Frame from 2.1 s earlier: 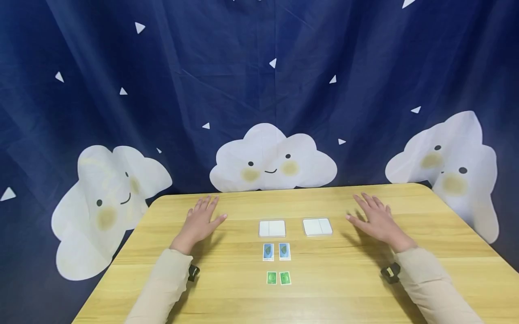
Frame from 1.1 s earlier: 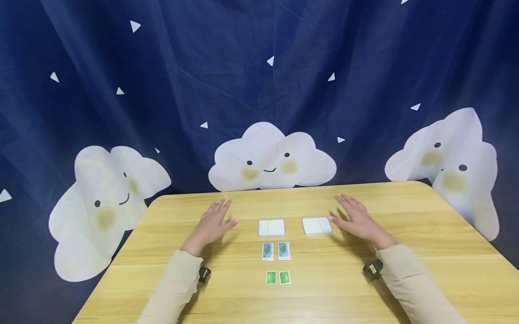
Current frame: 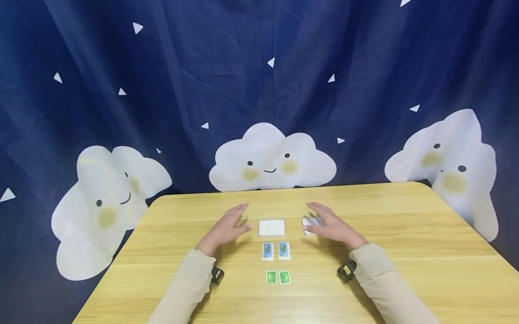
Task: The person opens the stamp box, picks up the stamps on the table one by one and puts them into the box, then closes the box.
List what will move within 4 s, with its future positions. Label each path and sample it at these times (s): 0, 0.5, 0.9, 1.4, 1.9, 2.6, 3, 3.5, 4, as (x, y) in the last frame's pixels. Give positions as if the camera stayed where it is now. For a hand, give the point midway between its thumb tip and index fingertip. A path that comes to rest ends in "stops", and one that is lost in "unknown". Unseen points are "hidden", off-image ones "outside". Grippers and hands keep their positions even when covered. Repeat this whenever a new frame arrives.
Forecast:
left hand: (248, 215) (252, 215) (255, 216) (260, 219) (263, 223) (262, 227) (261, 228) (261, 231) (262, 233)
right hand: (306, 216) (296, 219) (288, 221) (282, 222) (279, 224) (281, 228) stops

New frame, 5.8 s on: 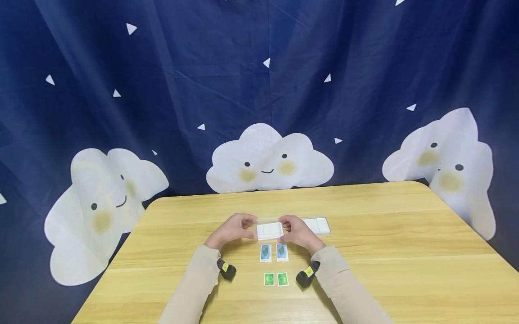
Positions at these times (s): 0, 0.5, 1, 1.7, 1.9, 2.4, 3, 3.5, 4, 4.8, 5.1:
clear plastic box lid: (268, 229) (265, 226) (263, 220) (263, 213) (263, 212) (263, 209) (267, 209) stops
left hand: (255, 229) (251, 224) (251, 219) (252, 212) (252, 211) stops

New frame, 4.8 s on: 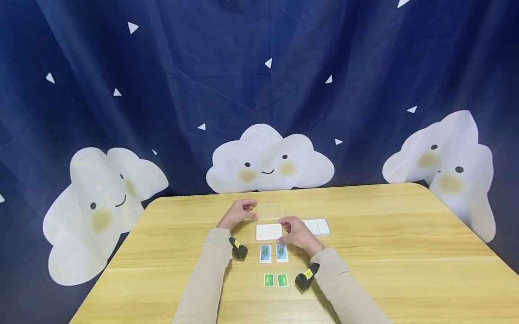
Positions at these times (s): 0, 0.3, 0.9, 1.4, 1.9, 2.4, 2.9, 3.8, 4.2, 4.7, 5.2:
left hand: (256, 210) (256, 209) (257, 207) (262, 209) (269, 209) (279, 210) (287, 212) (301, 219) (305, 221) (304, 224) (304, 227)
right hand: (276, 234) (276, 234) (275, 233) (283, 229) (296, 225) (311, 223) (321, 220) (326, 223) (324, 226) stops

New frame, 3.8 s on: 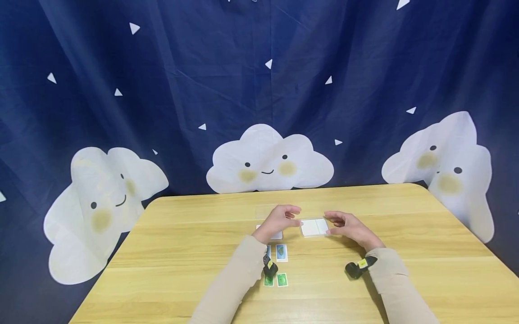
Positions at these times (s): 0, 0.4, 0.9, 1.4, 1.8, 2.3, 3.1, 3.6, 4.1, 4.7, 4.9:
left hand: (301, 219) (304, 221) (304, 224) (303, 227) (303, 228) (304, 231) stops

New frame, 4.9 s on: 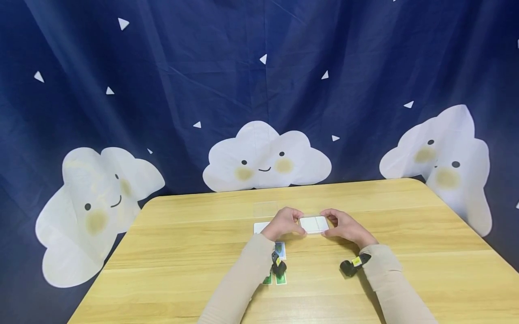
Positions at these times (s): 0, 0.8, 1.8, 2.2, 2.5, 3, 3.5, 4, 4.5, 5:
clear plastic box lid: (314, 224) (313, 223) (310, 210) (306, 206) stops
left hand: (305, 230) (303, 226) (299, 211) (297, 207) (295, 205) stops

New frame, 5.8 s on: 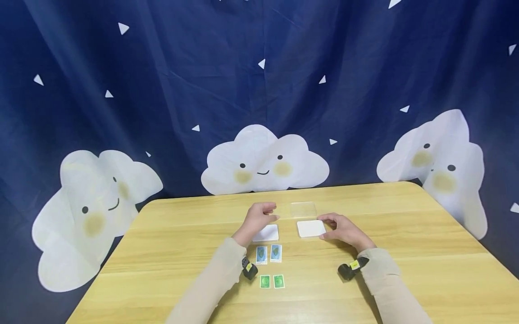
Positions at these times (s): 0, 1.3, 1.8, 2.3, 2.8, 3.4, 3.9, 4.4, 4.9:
left hand: (276, 212) (265, 240) (261, 247) (258, 253) stops

